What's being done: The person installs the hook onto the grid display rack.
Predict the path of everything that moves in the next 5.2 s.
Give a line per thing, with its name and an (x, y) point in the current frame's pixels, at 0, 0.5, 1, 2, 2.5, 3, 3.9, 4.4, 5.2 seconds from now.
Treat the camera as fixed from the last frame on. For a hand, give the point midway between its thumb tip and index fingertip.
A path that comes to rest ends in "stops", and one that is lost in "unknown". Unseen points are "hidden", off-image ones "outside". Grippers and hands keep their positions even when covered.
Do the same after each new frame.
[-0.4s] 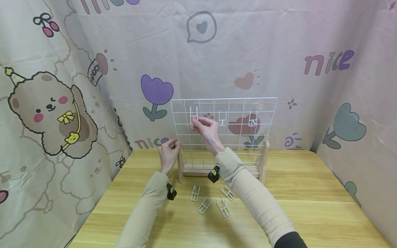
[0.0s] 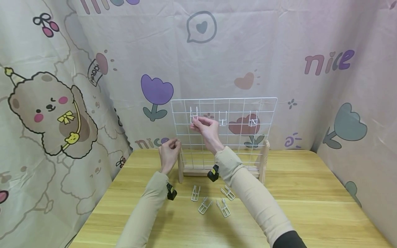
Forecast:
right hand: (189, 119) (190, 122) (190, 123) (191, 127) (194, 131) (199, 141) (214, 162) (221, 172) (232, 180)

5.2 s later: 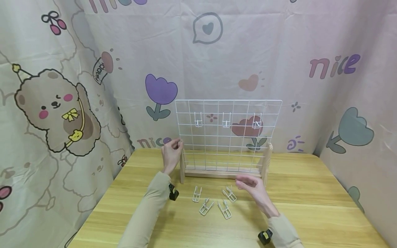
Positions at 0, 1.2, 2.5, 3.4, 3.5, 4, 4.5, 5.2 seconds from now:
right hand: (234, 182) (237, 191) (229, 194) (229, 196) stops

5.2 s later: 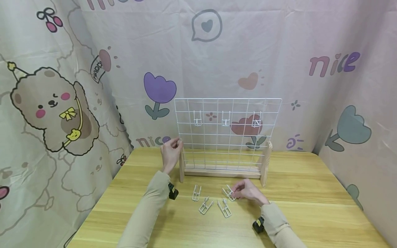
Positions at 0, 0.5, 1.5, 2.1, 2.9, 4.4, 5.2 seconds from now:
white wire hook: (230, 193) (230, 192) (233, 181) (239, 172) (247, 160) (266, 145) (265, 142)
right hand: (229, 197) (230, 197) (233, 185) (238, 176) (246, 164) (264, 149) (263, 144)

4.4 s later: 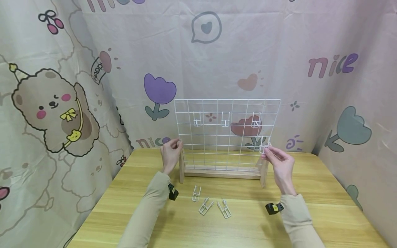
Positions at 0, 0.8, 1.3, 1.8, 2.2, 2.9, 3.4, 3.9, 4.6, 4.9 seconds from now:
right hand: (263, 149) (263, 144) (263, 143) (263, 143) (263, 144) (263, 146) (262, 149) (262, 151) (261, 156) (260, 160)

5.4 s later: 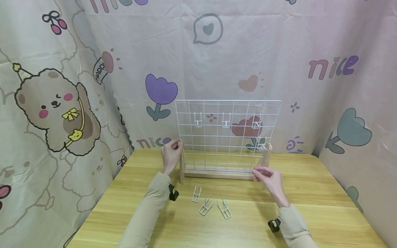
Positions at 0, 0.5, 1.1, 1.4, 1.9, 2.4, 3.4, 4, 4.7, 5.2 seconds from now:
white wire hook: (225, 210) (225, 210) (225, 210) (225, 210) (225, 210) (225, 210) (235, 209) stops
right hand: (251, 172) (246, 181) (235, 193) (228, 198) (222, 205) (222, 207) (232, 205) (233, 208) stops

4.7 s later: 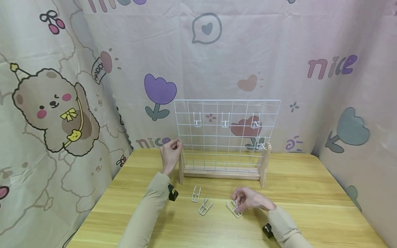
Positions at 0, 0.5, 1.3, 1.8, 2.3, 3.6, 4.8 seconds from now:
white wire hook: (234, 209) (234, 209) (234, 208) (234, 208) (234, 209) (232, 203) (229, 187)
right hand: (233, 209) (233, 210) (233, 210) (234, 211) (234, 213) (231, 208) (228, 190)

